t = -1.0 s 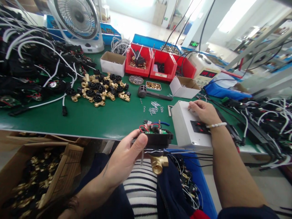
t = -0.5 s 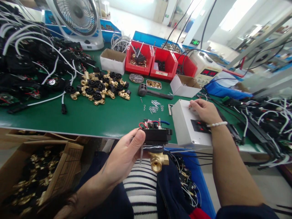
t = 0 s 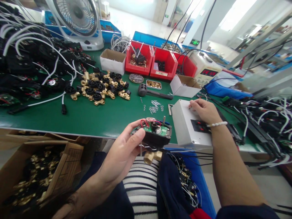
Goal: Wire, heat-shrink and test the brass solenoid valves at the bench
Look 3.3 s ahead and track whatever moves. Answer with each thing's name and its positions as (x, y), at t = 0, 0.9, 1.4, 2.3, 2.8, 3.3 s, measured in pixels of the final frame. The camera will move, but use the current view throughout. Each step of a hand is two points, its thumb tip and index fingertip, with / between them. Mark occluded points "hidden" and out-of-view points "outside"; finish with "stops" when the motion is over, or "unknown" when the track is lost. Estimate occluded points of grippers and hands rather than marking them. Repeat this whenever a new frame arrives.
black actuator with brass valve attached: (155, 139) (139, 130) (141, 126) (142, 136) stops
left hand: (144, 127)/(150, 122) (116, 121)/(152, 121) (128, 113)/(150, 117) (131, 123)/(147, 130) (131, 125)/(147, 129) (130, 125)/(147, 130)

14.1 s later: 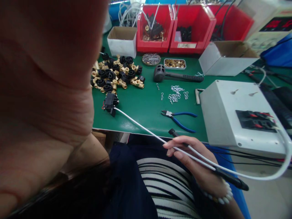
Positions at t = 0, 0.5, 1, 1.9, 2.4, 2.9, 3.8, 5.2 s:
black actuator with white cable: (110, 103) (110, 103) (110, 103) (110, 103) (110, 103) (108, 100) (166, 135) (149, 117)
white test lead with black connector: (269, 178) outside outside hidden hidden (287, 174) (258, 161) (258, 161)
right hand: (175, 151)/(175, 142) (176, 152)/(176, 139) (190, 147)/(182, 136) (262, 159)/(239, 154) (244, 158)/(225, 153) outside/(266, 152) (245, 85)/(235, 94) (152, 122)/(154, 109)

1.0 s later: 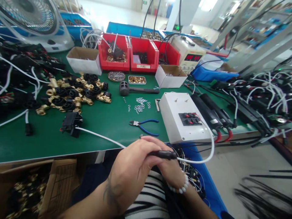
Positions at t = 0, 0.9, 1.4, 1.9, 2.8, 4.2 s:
black actuator with white cable: (72, 123) (72, 123) (72, 123) (68, 119) (120, 145) (116, 129)
white test lead with black connector: (206, 160) (234, 149) (224, 151) (178, 153) (168, 149) (168, 149)
right hand: (147, 149)/(142, 141) (183, 145)/(174, 146) (176, 147)/(168, 147) (201, 141)/(191, 139) (179, 94)/(176, 101) (119, 133)/(121, 120)

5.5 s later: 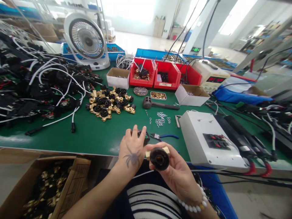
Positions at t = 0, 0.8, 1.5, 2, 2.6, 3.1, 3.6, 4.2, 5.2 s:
black actuator with white cable: (142, 137) (141, 139) (139, 140) (137, 141) (138, 141) (135, 140) (147, 155) (149, 157) (131, 137)
brass valve body with black collar: (159, 158) (149, 165) (148, 166) (147, 167) (147, 169) (147, 170) hidden hidden (146, 168)
left hand: (145, 142)/(144, 128) (129, 127)/(141, 122) unknown
right hand: (162, 164)/(157, 147) (158, 170)/(149, 152) (158, 176)/(147, 153) (156, 179)/(146, 154) (155, 177)/(146, 156) (158, 177)/(147, 156) (159, 174)/(148, 157) (154, 171)/(145, 156) (154, 180)/(145, 155)

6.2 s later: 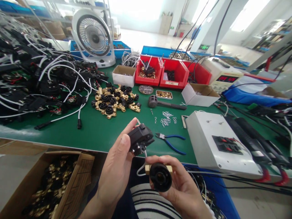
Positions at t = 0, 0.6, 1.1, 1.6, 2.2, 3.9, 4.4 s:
black actuator with white cable: (140, 138) (141, 139) (143, 141) (146, 141) (148, 142) (143, 136) (143, 135)
brass valve body with black collar: (160, 175) (156, 170) (154, 168) (154, 168) (155, 168) (150, 147) (149, 147)
small metal retaining clip: (156, 120) (156, 120) (156, 120) (156, 120) (156, 120) (155, 120) (151, 113)
left hand: (123, 134)/(133, 122) (125, 133)/(134, 122) (129, 139)/(135, 124) (133, 141)/(137, 124) (138, 145)/(142, 126) (150, 149)/(140, 132) (149, 149)/(140, 130)
right hand: (162, 188)/(160, 160) (168, 181)/(156, 157) (164, 175)/(154, 155) (165, 177)/(154, 155) (164, 170)/(150, 154) (159, 118)/(159, 115) (153, 118)/(151, 116)

